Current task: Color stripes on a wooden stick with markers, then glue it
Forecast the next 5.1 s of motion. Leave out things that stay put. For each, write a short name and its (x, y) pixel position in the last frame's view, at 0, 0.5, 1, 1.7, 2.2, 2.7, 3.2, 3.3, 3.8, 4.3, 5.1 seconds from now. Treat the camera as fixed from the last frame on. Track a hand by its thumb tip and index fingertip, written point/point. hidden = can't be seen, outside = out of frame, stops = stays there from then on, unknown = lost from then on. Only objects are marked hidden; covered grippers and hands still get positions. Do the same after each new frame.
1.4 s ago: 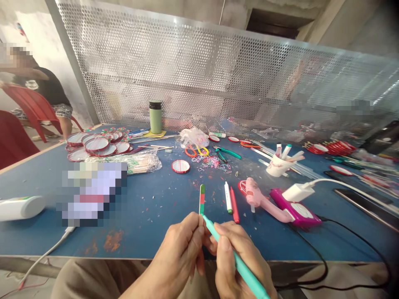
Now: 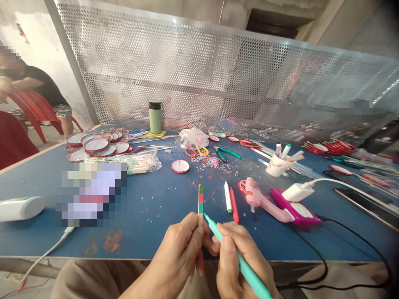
teal marker: (239, 259) (234, 260) (232, 257) (234, 258) (234, 258) (235, 259) (236, 260) (236, 260) (236, 259) (228, 251) (234, 259)

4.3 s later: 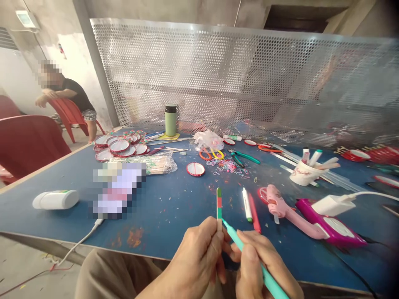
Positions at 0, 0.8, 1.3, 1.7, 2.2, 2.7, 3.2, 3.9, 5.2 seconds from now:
teal marker: (256, 265) (264, 274) (262, 275) (262, 275) (264, 275) (264, 275) (263, 274) (265, 274) (278, 273)
right hand: (250, 246)/(241, 236) (249, 248)/(242, 239) (247, 246)/(239, 237) (247, 245)/(238, 237) (249, 247)/(240, 238) (249, 247)/(240, 238) (249, 247)/(241, 238) (250, 246)/(243, 238) (261, 249)/(254, 237)

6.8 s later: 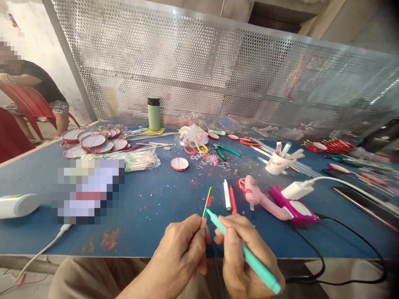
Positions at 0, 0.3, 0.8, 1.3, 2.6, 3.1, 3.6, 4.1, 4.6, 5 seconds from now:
striped wooden craft stick: (204, 217) (205, 216) (204, 216) (204, 216) (198, 212) (200, 212) stops
teal marker: (243, 249) (244, 252) (244, 252) (242, 252) (243, 259) (235, 256) (238, 257) (240, 247) (236, 244) (235, 243)
left hand: (208, 227)/(207, 247) (207, 225)/(207, 246) (207, 225)/(207, 246) (207, 225)/(207, 246) (206, 218)/(206, 238) (209, 218)/(205, 241) (208, 218)/(206, 237) (208, 219)/(207, 237) (210, 220)/(205, 244) (210, 220)/(205, 244)
right hand: (232, 227)/(221, 221) (232, 230)/(222, 224) (232, 230)/(221, 224) (230, 231)/(221, 224) (232, 237)/(221, 229) (225, 234)/(214, 226) (228, 234)/(218, 227) (230, 228)/(221, 219) (226, 226)/(217, 217) (225, 226)/(217, 216)

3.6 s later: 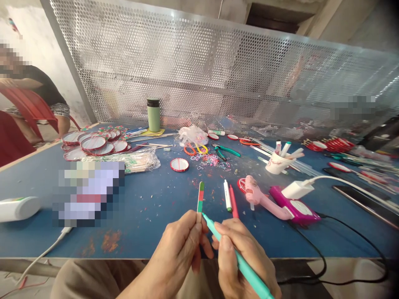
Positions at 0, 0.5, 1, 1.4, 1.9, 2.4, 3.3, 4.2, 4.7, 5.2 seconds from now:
teal marker: (238, 257) (240, 247) (236, 244) (235, 243) (238, 245) (238, 246) (236, 248) stops
right hand: (228, 234)/(218, 227) (230, 229)/(221, 219) (225, 227)/(217, 218) (225, 227)/(217, 217) (227, 227)/(219, 218) stops

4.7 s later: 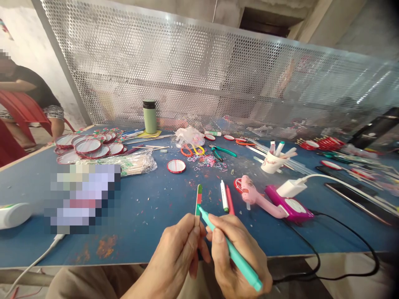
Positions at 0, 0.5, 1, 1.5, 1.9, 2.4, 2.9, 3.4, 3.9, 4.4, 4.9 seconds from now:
teal marker: (229, 247) (230, 247) (233, 250) (227, 251) (227, 250) (226, 250) (229, 251) (227, 254) (225, 254) (227, 254) (224, 256)

